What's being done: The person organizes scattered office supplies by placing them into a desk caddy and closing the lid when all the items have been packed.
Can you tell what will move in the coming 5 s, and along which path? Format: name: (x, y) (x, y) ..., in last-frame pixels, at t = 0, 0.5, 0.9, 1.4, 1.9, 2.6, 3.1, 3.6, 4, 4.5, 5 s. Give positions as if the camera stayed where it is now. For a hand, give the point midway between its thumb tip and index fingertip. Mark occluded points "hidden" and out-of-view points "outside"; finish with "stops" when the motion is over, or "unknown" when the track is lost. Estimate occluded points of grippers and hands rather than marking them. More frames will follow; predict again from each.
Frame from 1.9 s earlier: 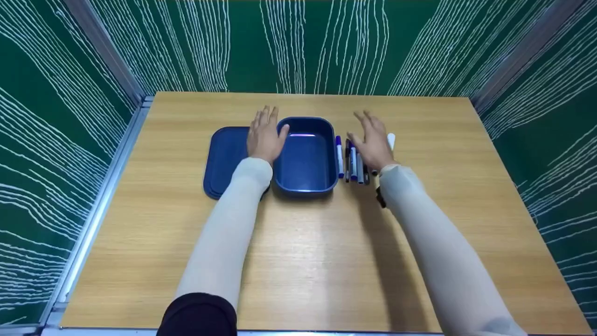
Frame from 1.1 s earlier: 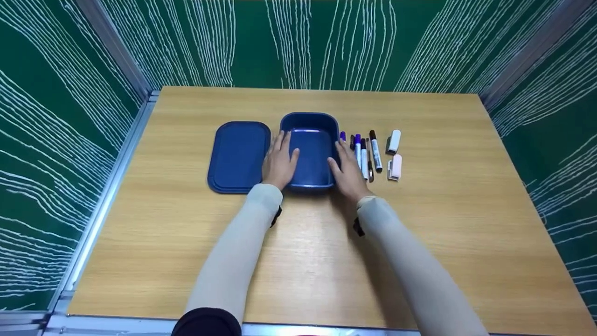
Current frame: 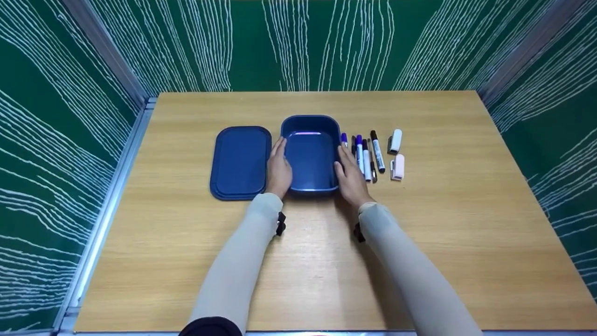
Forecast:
right hand: (349, 152) (352, 153) (353, 153) (353, 153) (360, 151) (363, 150) (360, 152) (358, 154) (359, 154) (360, 155) (357, 148)

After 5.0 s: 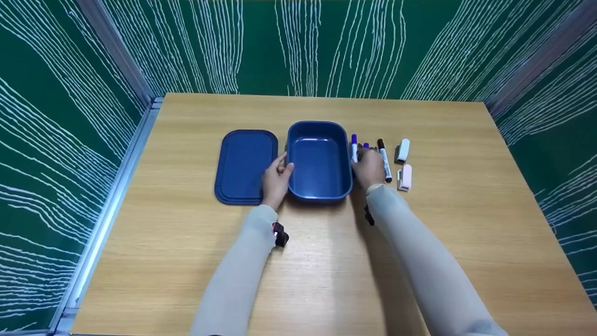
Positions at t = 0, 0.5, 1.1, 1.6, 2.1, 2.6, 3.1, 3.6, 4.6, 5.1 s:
white marker with blue cap: (354, 156) (358, 154) (360, 152) (358, 150) (350, 148) (338, 151) (331, 154) (323, 157) (305, 163) (301, 166)
right hand: (364, 157) (367, 156) (370, 152) (368, 152) (361, 149) (349, 153) (342, 155) (335, 159) (318, 165) (313, 167)

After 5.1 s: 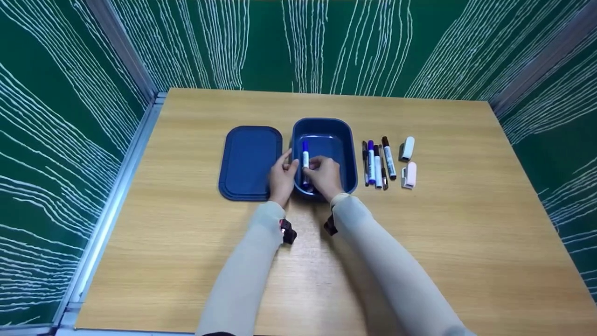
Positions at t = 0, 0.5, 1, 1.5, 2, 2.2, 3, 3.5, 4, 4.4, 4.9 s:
right hand: (318, 163) (317, 167) (315, 171) (315, 173) (314, 174) (314, 174) (312, 173) (315, 169) (320, 163) (329, 160) (343, 156)

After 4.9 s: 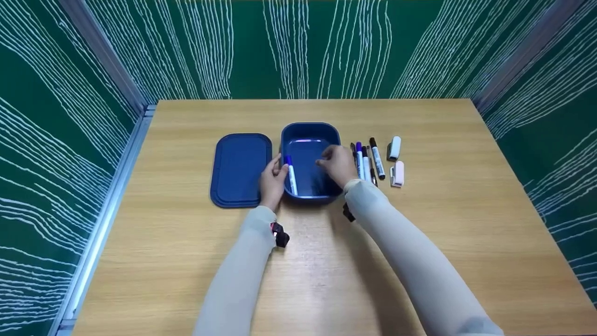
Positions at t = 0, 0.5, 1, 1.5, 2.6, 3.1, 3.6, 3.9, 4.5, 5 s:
right hand: (331, 158) (343, 153) (356, 149) (366, 153) (367, 168) stops

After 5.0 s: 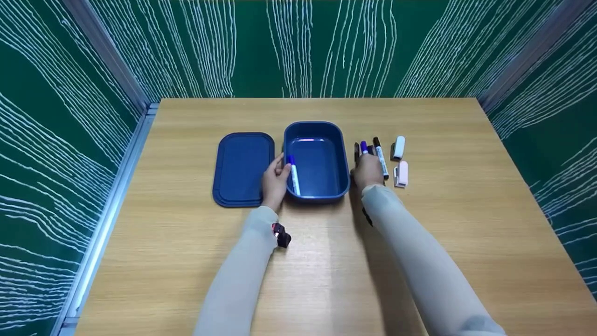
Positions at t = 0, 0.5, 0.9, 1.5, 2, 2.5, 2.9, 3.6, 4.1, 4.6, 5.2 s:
thin black pen: (357, 164) (357, 162) (354, 160) (355, 157) (356, 152) (351, 152) (345, 152) (336, 153) (326, 154) (315, 157) (310, 161)
right hand: (369, 169) (368, 167) (365, 164) (365, 160) (367, 156) (361, 155) (358, 156) (349, 156) (339, 157) (328, 160) (322, 162)

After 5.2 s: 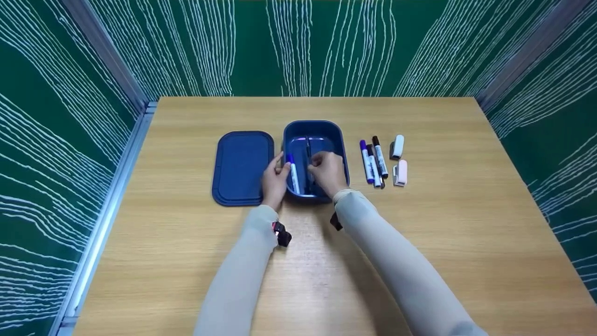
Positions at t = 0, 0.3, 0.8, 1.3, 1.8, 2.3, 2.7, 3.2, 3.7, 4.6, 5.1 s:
thin black pen: (310, 160) (307, 163) (305, 169) (304, 172) stops
right hand: (322, 161) (321, 163) (318, 170) (316, 173) (315, 175) (314, 177) (315, 177) (317, 168) (351, 137) (377, 157) (377, 163)

